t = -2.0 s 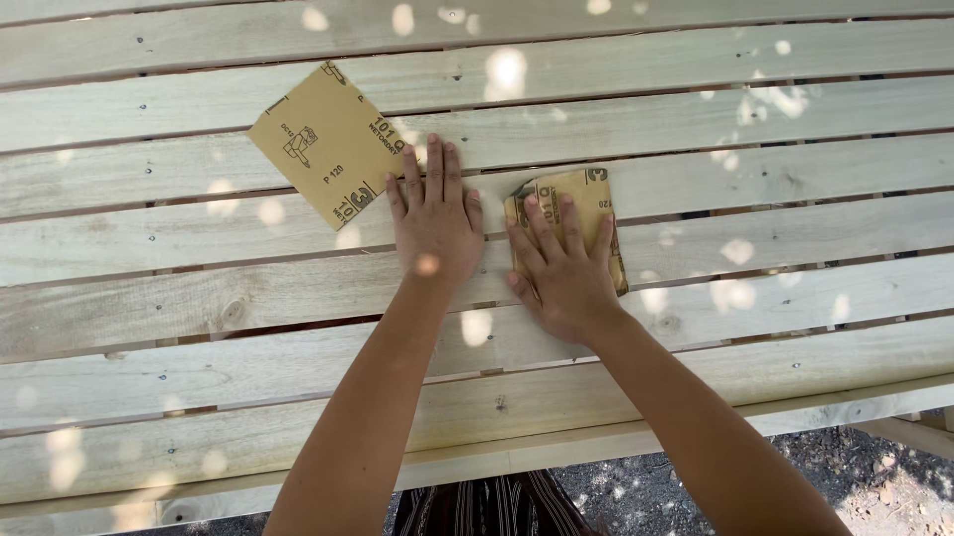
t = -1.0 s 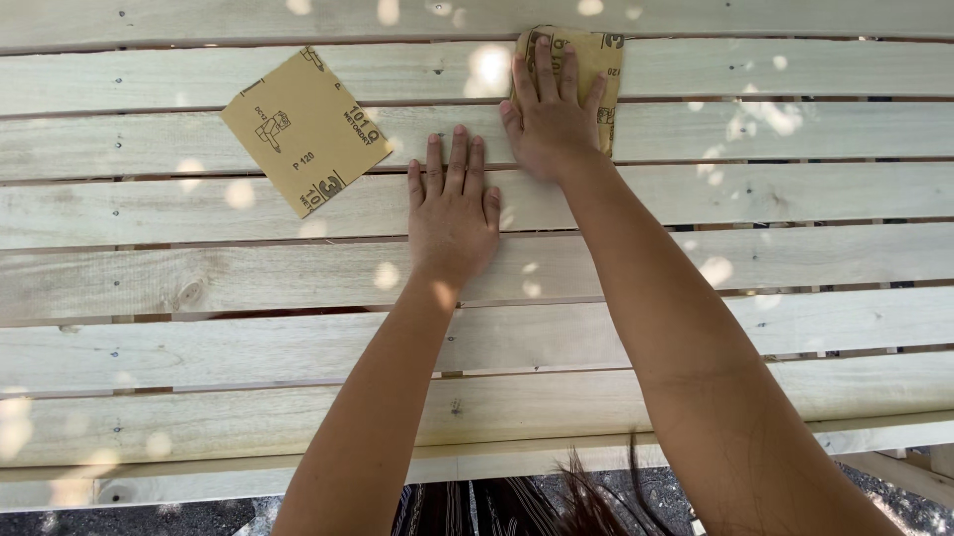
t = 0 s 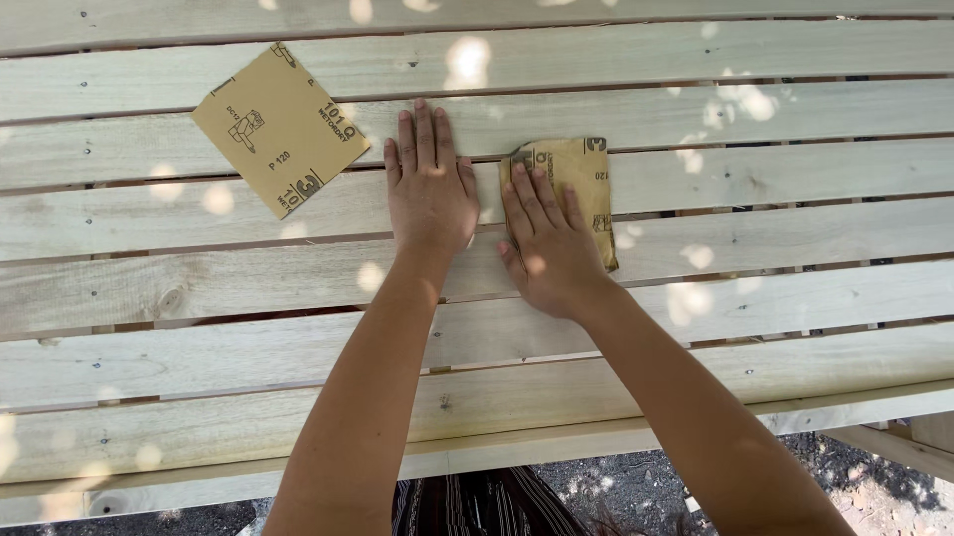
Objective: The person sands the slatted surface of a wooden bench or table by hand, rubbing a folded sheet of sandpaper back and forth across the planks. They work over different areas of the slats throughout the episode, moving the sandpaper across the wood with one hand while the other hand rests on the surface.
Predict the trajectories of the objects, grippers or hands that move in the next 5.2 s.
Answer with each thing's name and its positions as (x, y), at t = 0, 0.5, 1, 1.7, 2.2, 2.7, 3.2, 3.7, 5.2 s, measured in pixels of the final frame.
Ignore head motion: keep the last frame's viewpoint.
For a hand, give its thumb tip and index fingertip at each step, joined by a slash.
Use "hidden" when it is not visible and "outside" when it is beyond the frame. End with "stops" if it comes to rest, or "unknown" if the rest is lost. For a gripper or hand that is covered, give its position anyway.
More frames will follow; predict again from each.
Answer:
folded worn tan sandpaper: (558, 204) (562, 78) (535, 184) (508, 224) (496, 175) (492, 81) (500, 227) (487, 110) (489, 46)
left hand: (464, 160)/(436, 111) (465, 162)/(437, 114) (415, 179)/(391, 132) (421, 179)/(399, 133) (421, 169)/(401, 123) (426, 170)/(404, 132) (425, 170)/(405, 132) (428, 168)/(409, 128) (430, 171)/(414, 132)
right hand: (500, 245)/(509, 186) (499, 89)/(519, 33) (470, 210)/(480, 152) (450, 261)/(458, 200) (438, 211)/(447, 147) (426, 103)/(438, 47) (450, 280)/(454, 223) (430, 140)/(442, 80) (429, 70)/(441, 14)

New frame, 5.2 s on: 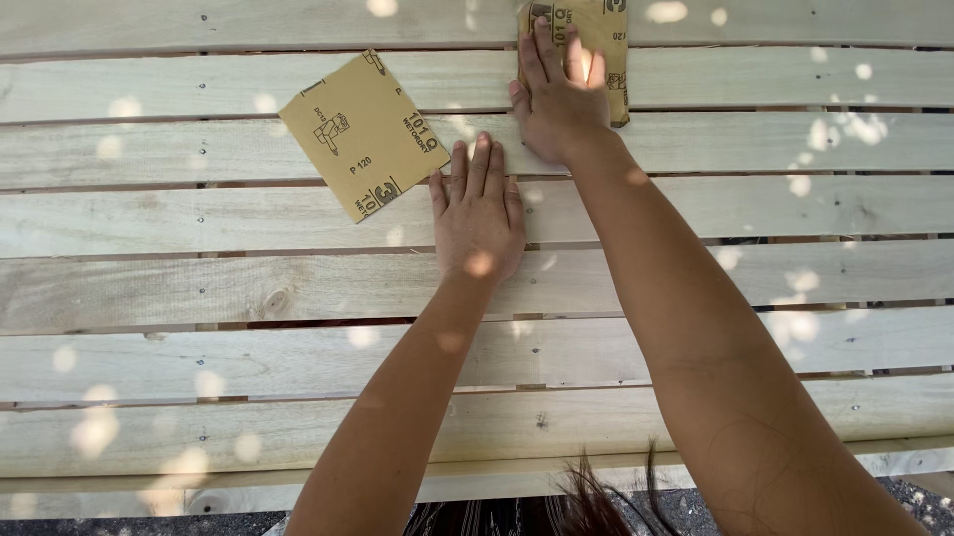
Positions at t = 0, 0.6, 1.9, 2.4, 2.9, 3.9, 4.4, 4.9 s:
folded worn tan sandpaper: (574, 61) (586, 186) (585, 256) (583, 72) (591, 258) (571, 100) (593, 270) (586, 94)
right hand: (513, 82)/(527, 27) (522, 215)/(527, 158) (519, 291)/(532, 230) (507, 83)/(529, 31) (522, 292)/(531, 235) (508, 131)/(521, 77) (529, 313)/(535, 256) (526, 111)/(538, 60)

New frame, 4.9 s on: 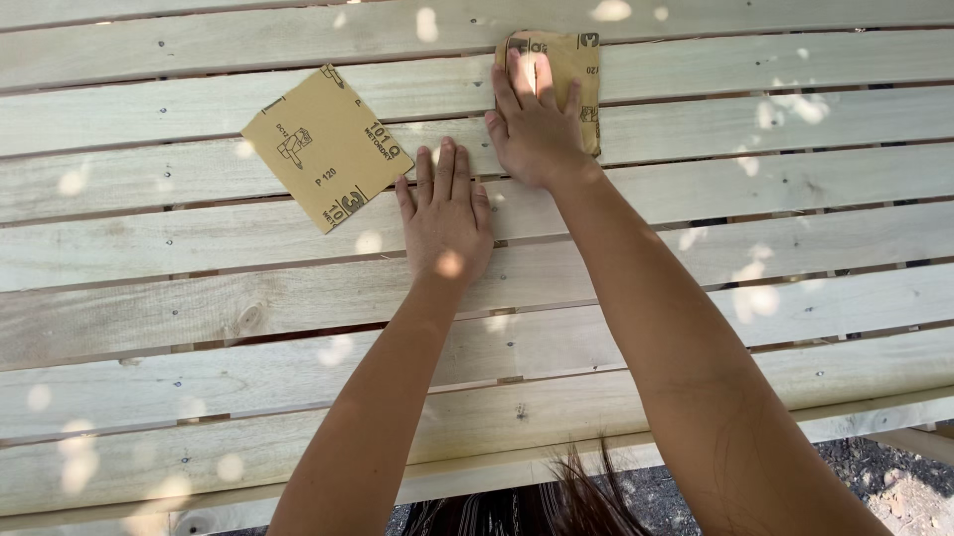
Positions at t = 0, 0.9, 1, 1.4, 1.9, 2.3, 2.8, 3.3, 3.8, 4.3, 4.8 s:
folded worn tan sandpaper: (547, 94) (577, 137) (596, 215) (580, 125) (604, 232) (582, 80) (617, 239) (585, 113) (606, 129) (645, 252) (624, 64)
left hand: (477, 188)/(458, 148) (495, 197)/(467, 149) (499, 194)/(469, 148) (517, 191)/(496, 143) (508, 184)/(488, 138) (509, 186)/(489, 140) (512, 189)/(489, 141) (511, 184)/(491, 135) (529, 192)/(504, 143) (552, 184)/(521, 137) (571, 178)/(547, 129)
right hand: (490, 115)/(498, 65) (518, 168)/(529, 110) (535, 252)/(542, 189) (522, 151)/(526, 100) (550, 281)/(553, 222) (524, 103)/(527, 58) (560, 285)/(563, 229) (526, 145)/(531, 92) (545, 160)/(549, 109) (590, 288)/(592, 233) (567, 81)/(572, 34)

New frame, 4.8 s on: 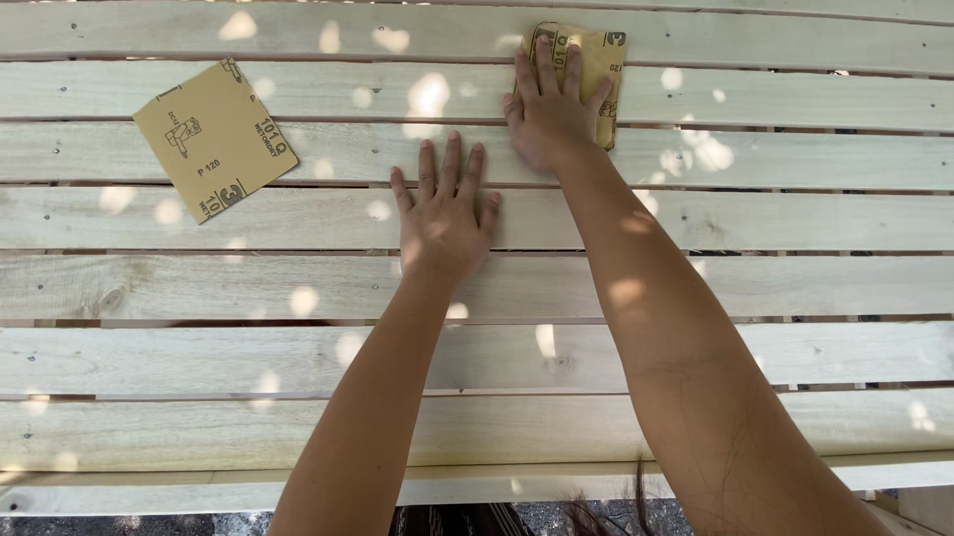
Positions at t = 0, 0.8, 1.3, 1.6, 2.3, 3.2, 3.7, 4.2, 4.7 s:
folded worn tan sandpaper: (568, 86) (622, 122) (630, 178) (619, 156) (570, 126) (512, 218) (522, 161) (522, 129) (526, 193)
left hand: (494, 195)/(478, 144) (499, 191)/(475, 141) (485, 191)/(458, 146) (481, 208)/(448, 161) (483, 211)/(445, 162) (539, 246)/(539, 208) (584, 170)/(576, 114) (567, 143)/(542, 87) (569, 210)/(552, 150)
right hand: (508, 98)/(519, 53) (561, 134)/(583, 90) (573, 192)/(586, 145) (563, 185)/(569, 134) (525, 170)/(524, 122) (648, 167)/(636, 143) (605, 185)/(613, 150) stops

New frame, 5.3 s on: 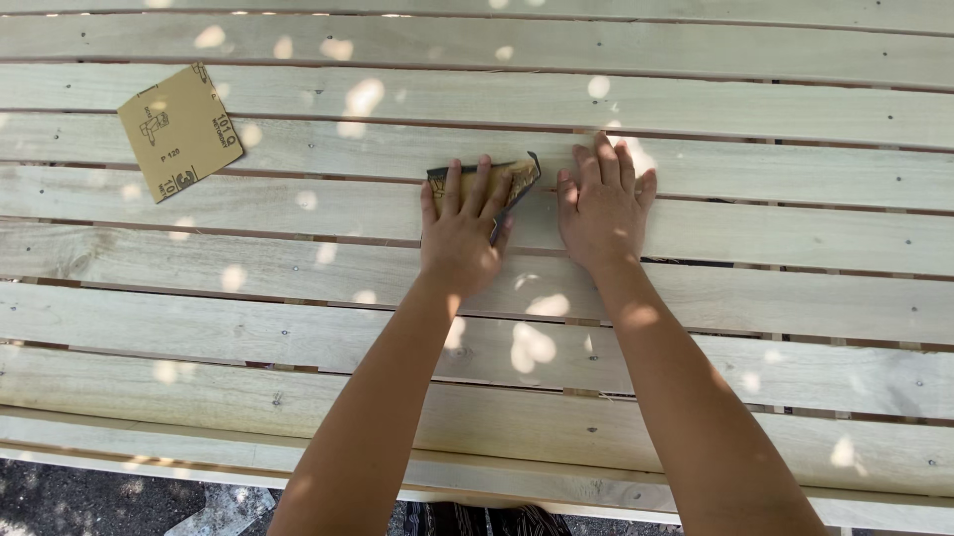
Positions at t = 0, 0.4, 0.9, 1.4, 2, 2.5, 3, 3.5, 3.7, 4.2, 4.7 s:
folded worn tan sandpaper: (475, 204) (489, 267) (496, 253) (493, 191) (523, 226) (546, 227) (543, 222) (521, 167) (516, 261) (518, 188) (526, 159)
left hand: (511, 222)/(507, 173) (527, 288)/(526, 228) (534, 289)/(533, 219) (544, 205)/(533, 151) (573, 245)/(572, 189) (580, 262)/(587, 201) (581, 250)/(587, 193) (564, 176)/(559, 128) (537, 309)/(549, 242) (558, 206)/(553, 157) (566, 167)/(561, 120)
right hand: (565, 175)/(580, 150) (565, 174)/(580, 149) (578, 162)/(588, 143) (587, 201)/(604, 162) (602, 199)/(623, 163) (630, 184)/(646, 157) (624, 187)/(642, 162) (610, 192)/(632, 164) (613, 195)/(629, 166) (607, 197)/(627, 171) (604, 192)/(625, 166)

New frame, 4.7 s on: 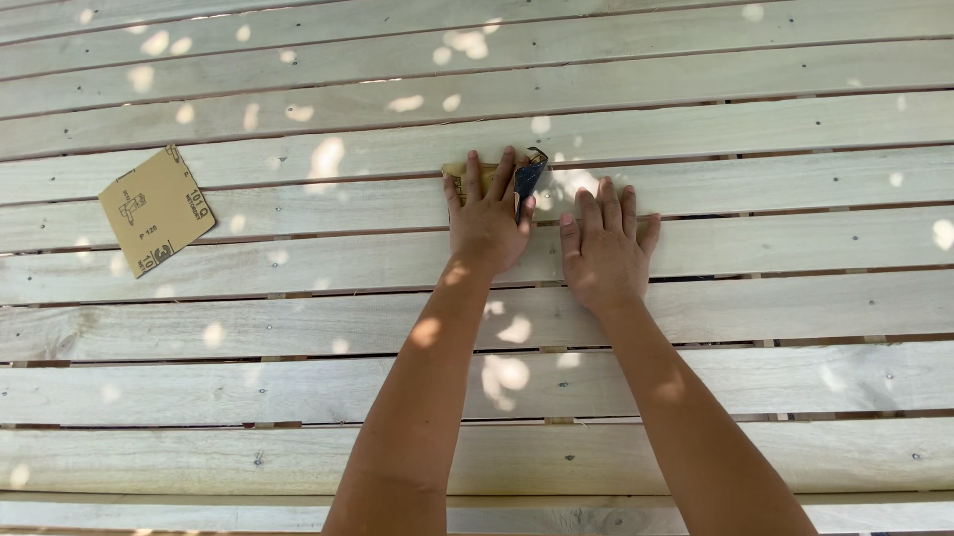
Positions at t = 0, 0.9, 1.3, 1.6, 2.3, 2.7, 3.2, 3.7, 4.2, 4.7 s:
folded worn tan sandpaper: (492, 195) (439, 314) (425, 241) (418, 292) (417, 292) (424, 337) (444, 306) (429, 298) (419, 267) (424, 272)
left hand: (530, 199)/(521, 156) (470, 327)/(470, 282) (462, 251)/(452, 205) (455, 301)/(442, 252) (455, 292)/(441, 247) (457, 343)/(443, 293) (487, 332)/(472, 272) (475, 311)/(457, 255) (458, 271)/(450, 227) (464, 286)/(441, 234)
right hand: (568, 218)/(586, 191) (558, 219)/(583, 184) (536, 219)/(561, 178) (496, 251)/(529, 199) (482, 246)/(511, 196) (485, 243)/(508, 197) (489, 234)/(505, 192) stops

